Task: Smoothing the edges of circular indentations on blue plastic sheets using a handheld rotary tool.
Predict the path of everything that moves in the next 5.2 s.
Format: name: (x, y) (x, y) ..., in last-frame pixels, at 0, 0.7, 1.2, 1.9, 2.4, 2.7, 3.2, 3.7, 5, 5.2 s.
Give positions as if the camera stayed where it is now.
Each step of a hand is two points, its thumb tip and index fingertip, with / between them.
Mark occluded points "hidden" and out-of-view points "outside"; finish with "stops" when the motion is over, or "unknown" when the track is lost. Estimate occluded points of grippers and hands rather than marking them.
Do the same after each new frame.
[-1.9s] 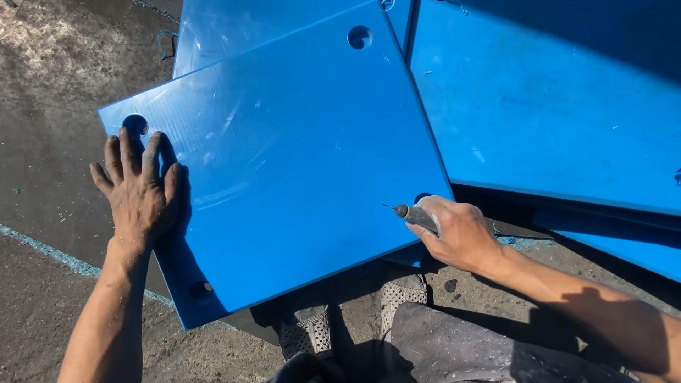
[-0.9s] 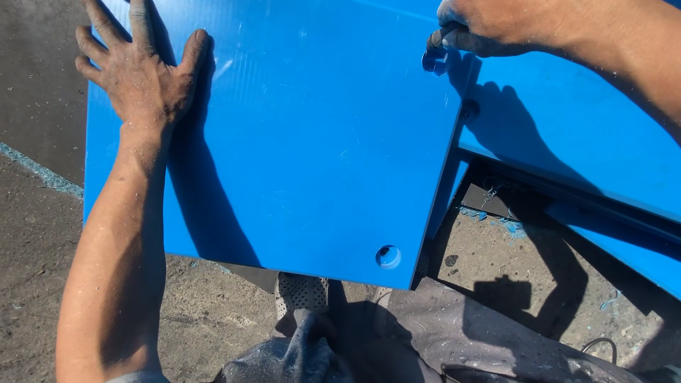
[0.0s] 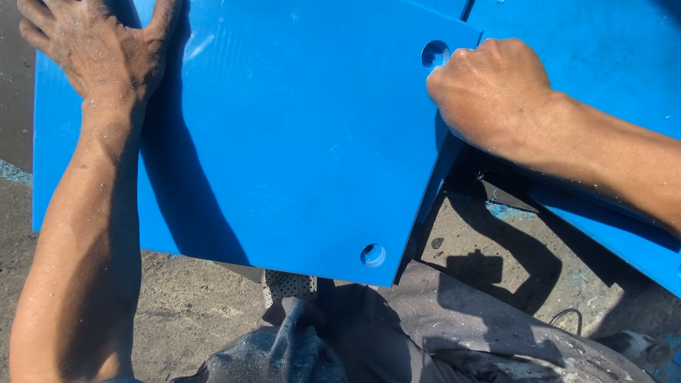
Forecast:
gray handheld deburring tool: (492, 29) (508, 27) (431, 141) (482, 126) (492, 77) (497, 49) (505, 6) hidden (444, 225) (505, 126)
blue plastic sheet with four holes: (245, 112) (245, 112) (252, 153) (278, 79) (276, 80) (276, 80) (276, 80) (276, 80) (248, 105) (223, 116)
left hand: (159, 28)/outside (139, 46)/outside (199, 261)/(104, 272) outside (402, 228)/(430, 160) (393, 233)/(427, 161) (394, 201)/(426, 162) (406, 198)/(420, 169) (175, 268)/(194, 200) (298, 266)/(292, 197)
right hand: (464, 83)/(478, 99) (486, 66)/(499, 63) (437, 163)/(438, 124) (464, 158)/(470, 140) unknown

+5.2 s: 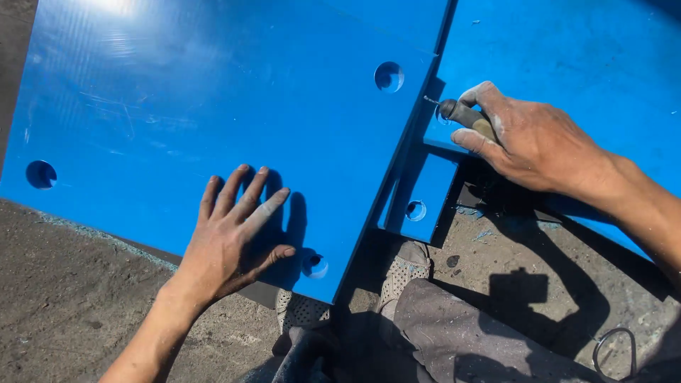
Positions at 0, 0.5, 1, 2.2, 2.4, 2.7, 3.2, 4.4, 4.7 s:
gray handheld deburring tool: (468, 117) (385, 53) (394, 53) (411, 48) (413, 47) (392, 79) (389, 98) (395, 99) outside
blue plastic sheet with four holes: (218, 122) (194, 148) (194, 148) (194, 148) (194, 148) (194, 148) (195, 140) outside outside
left hand: (284, 252)/(276, 189) (366, 214)/(369, 156) (363, 211)/(366, 154) (361, 192)/(373, 159) (362, 193)/(373, 160) (370, 218)/(376, 169) (268, 211)/(261, 187) (268, 64)/(191, 16) outside
right hand: (453, 151)/(462, 119) (414, 46)/(414, 32) (427, 53)/(422, 32) unknown

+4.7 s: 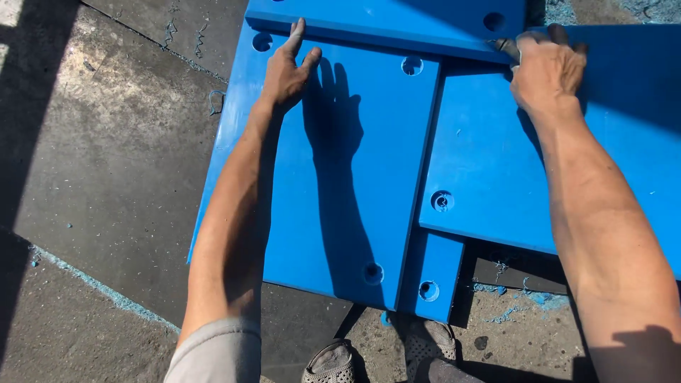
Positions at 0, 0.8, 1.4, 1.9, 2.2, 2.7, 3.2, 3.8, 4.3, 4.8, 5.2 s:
gray handheld deburring tool: (509, 48) (388, 97) (389, 74) (464, 288) (489, 278) (444, 276) (456, 309) (480, 305) (433, 280) (503, 219) (523, 105)
blue plastic sheet with four holes: (388, 16) (407, 16) stops
blue plastic sheet with four holes: (319, 165) (321, 155) (297, 158) (303, 223) (296, 237) (290, 245) stops
blue plastic sheet with four holes: (596, 138) (596, 138) (596, 138) (596, 138) (596, 138) (596, 138) (596, 138) (596, 138) (596, 138) (593, 150) (602, 68)
left hand: (317, 54)/(297, 19) (284, 251)/(242, 234) (315, 271)/(290, 243) (240, 244)/(204, 209) (384, 348)/(353, 263) (366, 306)/(377, 274) (364, 300)/(374, 272) (364, 300)/(373, 273) (368, 308)/(376, 275) (368, 312)/(381, 281) (366, 311)/(383, 286)
right hand: (509, 69)/(512, 40) (398, 110)/(397, 87) (393, 92)/(400, 71) (462, 294)/(462, 264) (491, 304)/(490, 267) (470, 274)/(466, 261) (483, 322)/(467, 292) (483, 317)/(495, 303) (442, 291)/(436, 265) (507, 227)/(517, 206) (541, 113)/(547, 102)

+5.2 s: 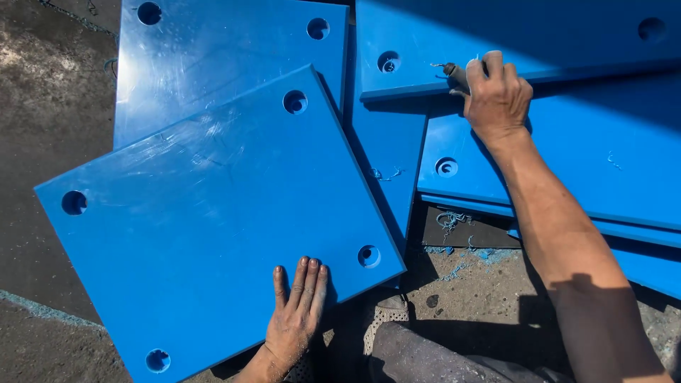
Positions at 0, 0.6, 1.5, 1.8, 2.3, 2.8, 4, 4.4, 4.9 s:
gray handheld deburring tool: (458, 74) (380, 68) (349, 75) (333, 78) (337, 103) (354, 87) (328, 152) (365, 204) (364, 213)
blue plastic sheet with four holes: (220, 226) (220, 226) (228, 247) (233, 230) (237, 227) (237, 223) (228, 233) (223, 200) (243, 179)
blue plastic sheet with four holes: (521, 32) (417, 3) outside hidden hidden hidden hidden hidden hidden
left hand: (308, 294)/(323, 268) (310, 295)/(321, 266) (316, 302)/(323, 276) (329, 307)/(336, 282) (324, 309)/(337, 288) (323, 310)/(335, 289) (264, 356)/(257, 322) (156, 307)/(152, 276) (180, 136)/(121, 129)
right hand: (476, 82)/(479, 70) (385, 80)/(384, 37) outside (339, 92)/(337, 60) (353, 90)/(348, 82) (385, 77)/(395, 68) (351, 155)/(333, 136) (374, 218)/(380, 200) (355, 243)/(370, 223)

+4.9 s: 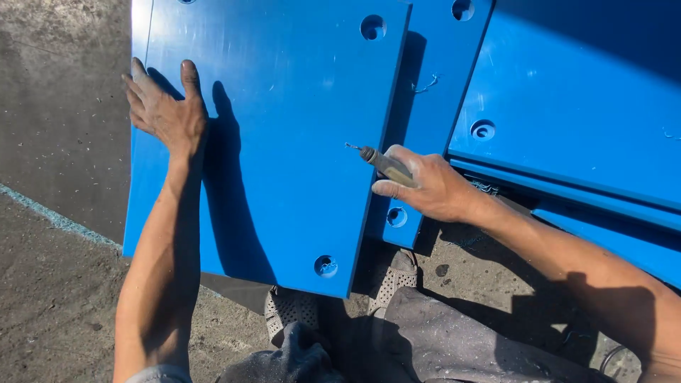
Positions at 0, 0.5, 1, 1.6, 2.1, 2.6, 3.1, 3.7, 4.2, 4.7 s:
gray handheld deburring tool: (387, 167) (451, 33) (438, 166) (411, 140) (413, 186) (444, 154) (410, 181) (385, 244) (419, 133) (367, 118)
blue plastic sheet with four holes: (261, 128) (268, 137) (253, 142) (233, 150) (233, 150) (233, 150) (218, 139) (236, 137) (218, 137) (171, 159)
left hand: (203, 69)/(143, 55) (224, 56)/(177, 18) unknown
right hand: (377, 194)/(390, 179) (431, 59)/(452, 44) (443, 181)/(446, 150) (427, 140)/(432, 125) (438, 196)/(429, 177) (445, 151)/(462, 131) (424, 172)/(411, 158) (384, 257)/(383, 242) (426, 148)/(424, 117) (388, 108)/(394, 98)

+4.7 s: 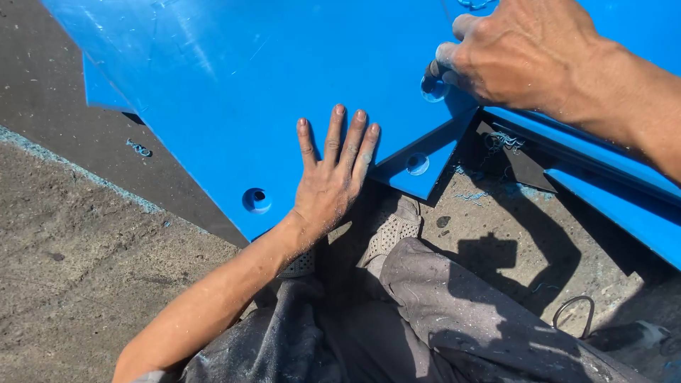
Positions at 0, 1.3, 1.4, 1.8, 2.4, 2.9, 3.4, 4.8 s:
gray handheld deburring tool: (436, 70) (463, 110) (458, 95) (485, 70) (571, 87) (458, 52) outside outside
blue plastic sheet with four holes: (261, 59) (261, 59) (261, 59) (261, 59) (278, 4) (297, 18) outside hidden
blue plastic sheet with four holes: (101, 90) (101, 90) (101, 90) (101, 90) (101, 90) (101, 90) (101, 90) (316, 83)
left hand: (353, 164)/(372, 125) (349, 161)/(373, 129) (350, 163)/(371, 131) (299, 173)/(287, 142) (199, 144)/(154, 133) (165, 113)/(183, 129) (311, 26)/(297, 62) (375, 219)/(372, 190)
right hand: (467, 63)/(475, 52) (473, 113)/(493, 103) (466, 103)/(480, 83) (457, 94)/(487, 80) (534, 81)/(535, 91) (434, 63)/(442, 78) outside outside

